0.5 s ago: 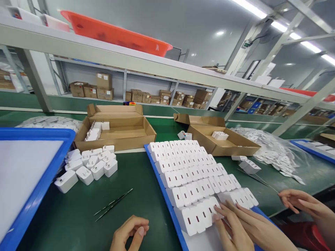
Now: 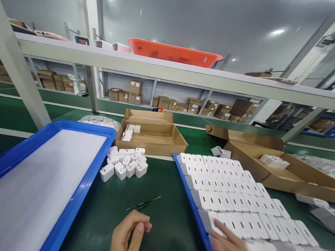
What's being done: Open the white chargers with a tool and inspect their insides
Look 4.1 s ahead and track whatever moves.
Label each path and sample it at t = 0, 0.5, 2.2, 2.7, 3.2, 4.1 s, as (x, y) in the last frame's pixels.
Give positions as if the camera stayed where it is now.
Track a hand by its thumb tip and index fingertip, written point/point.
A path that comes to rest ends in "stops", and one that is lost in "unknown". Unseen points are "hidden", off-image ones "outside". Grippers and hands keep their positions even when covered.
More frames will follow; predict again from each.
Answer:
white charger body: (141, 169) (145, 166) hidden hidden hidden (82, 203)
bunch of white cover plates: hidden hidden hidden (42, 188) (84, 195) (94, 201)

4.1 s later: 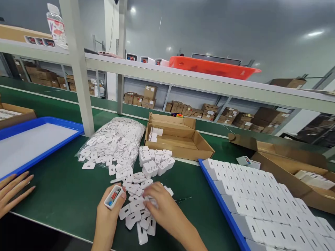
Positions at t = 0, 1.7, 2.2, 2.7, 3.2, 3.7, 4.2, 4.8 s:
white charger body: (114, 197) (162, 197) (161, 196) (161, 195) (167, 197) (163, 189) (159, 186) (168, 182)
white slotted cover plate: (151, 201) (174, 214) (176, 212) (179, 210) (179, 189) (167, 186) (160, 186) (169, 186)
left hand: (126, 189)/(122, 185) (153, 192)/(169, 189) unknown
right hand: (143, 203)/(137, 198) (167, 194)/(167, 204) (158, 200)/(165, 204) (175, 196)/(174, 202) (178, 188)/(176, 186) (171, 190)/(163, 191) (165, 186)/(161, 179) (170, 183)/(167, 180)

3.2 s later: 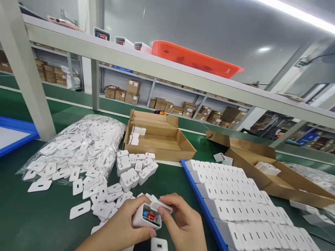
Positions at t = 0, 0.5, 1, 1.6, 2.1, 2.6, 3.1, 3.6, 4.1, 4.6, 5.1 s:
black tweezers: (172, 212) (172, 212) (172, 212) (172, 212) (172, 212) (172, 212) (172, 212) (181, 214) (188, 220) (188, 220) (173, 233)
white charger body: (147, 217) (141, 211) (137, 208) (149, 199) (148, 197) (148, 196) (144, 192) (144, 193) (144, 192) (143, 191) (142, 188)
white slotted cover plate: (161, 207) (146, 206) (138, 208) (149, 203) (148, 207) (148, 206) (144, 198) (144, 200) (145, 201) (144, 198) (143, 197)
left hand: (153, 233)/(153, 217) (149, 213)/(148, 211) (138, 202)/(143, 203) (146, 199)/(147, 185) (147, 201)/(138, 189) (148, 201)/(142, 188) (140, 190)/(130, 182) (141, 191)/(132, 182) (141, 195)/(131, 183) (141, 192)/(132, 181) (140, 193)/(131, 181)
right hand: (160, 205)/(158, 202) (151, 210)/(142, 212) (143, 209)/(141, 193) (151, 201)/(147, 195) (154, 198)/(150, 187) (152, 199)/(147, 193) (174, 213)/(163, 208) (182, 206)/(185, 194) (194, 215)/(185, 190) (169, 212)/(162, 206) (155, 217)/(147, 212)

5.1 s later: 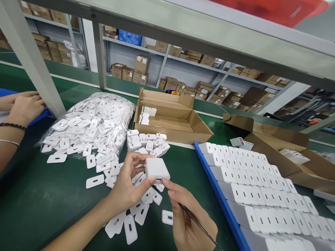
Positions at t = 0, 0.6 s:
black tweezers: (195, 220) (182, 205)
right hand: (172, 199)/(165, 195) (178, 201)/(171, 198)

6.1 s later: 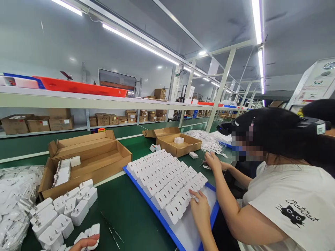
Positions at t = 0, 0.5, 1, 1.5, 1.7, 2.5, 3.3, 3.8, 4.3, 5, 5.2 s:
white charger body: hidden hidden hidden (83, 203) (84, 206) (68, 242) (76, 247) outside outside (82, 226) (83, 224)
white slotted cover plate: hidden hidden outside outside outside (108, 250) (76, 232) (68, 242) outside (77, 233) (78, 231)
right hand: (193, 199)/(188, 190) (191, 194)/(187, 189) (180, 193)/(179, 188) (88, 207)/(75, 203) (82, 207)/(82, 205) (109, 242)/(111, 248) (81, 231)/(75, 237) outside/(67, 247) (73, 234)/(72, 232) (84, 219)/(81, 222) (84, 218)/(82, 223)

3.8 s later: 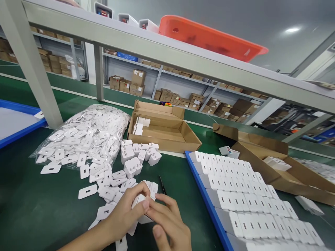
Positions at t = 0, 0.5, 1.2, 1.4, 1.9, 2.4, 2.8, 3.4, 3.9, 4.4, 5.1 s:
black tweezers: (163, 188) (163, 188) (163, 188) (163, 188) (163, 188) (164, 192) (206, 195) (179, 224) (175, 204) (170, 192) (180, 185)
white charger body: (142, 208) (145, 207) (154, 193) (154, 190) (153, 189) (147, 181) (149, 184) (151, 190) (149, 188) (152, 193) (148, 187)
white slotted cover plate: (152, 206) (146, 210) (154, 199) (154, 198) (153, 192) (147, 180) (149, 186) (152, 191) (150, 189) (153, 197) (148, 188)
left hand: (151, 197)/(147, 204) (146, 201)/(149, 197) (154, 197)/(153, 178) (154, 196)/(151, 175) (153, 189)/(152, 180) (146, 177)/(146, 173) (149, 183)/(146, 177) (151, 188)/(148, 184) (150, 186)/(146, 184) (153, 195)/(151, 185) (148, 180)/(146, 180)
right hand: (156, 222)/(146, 204) (153, 199)/(147, 191) (160, 190)/(155, 189) (159, 189)/(154, 190) (156, 185)/(150, 183) (162, 194)/(163, 196) (188, 193)/(187, 195) (161, 206)/(158, 203) (158, 196)/(153, 195) (162, 190)/(159, 181) (172, 180)/(164, 175)

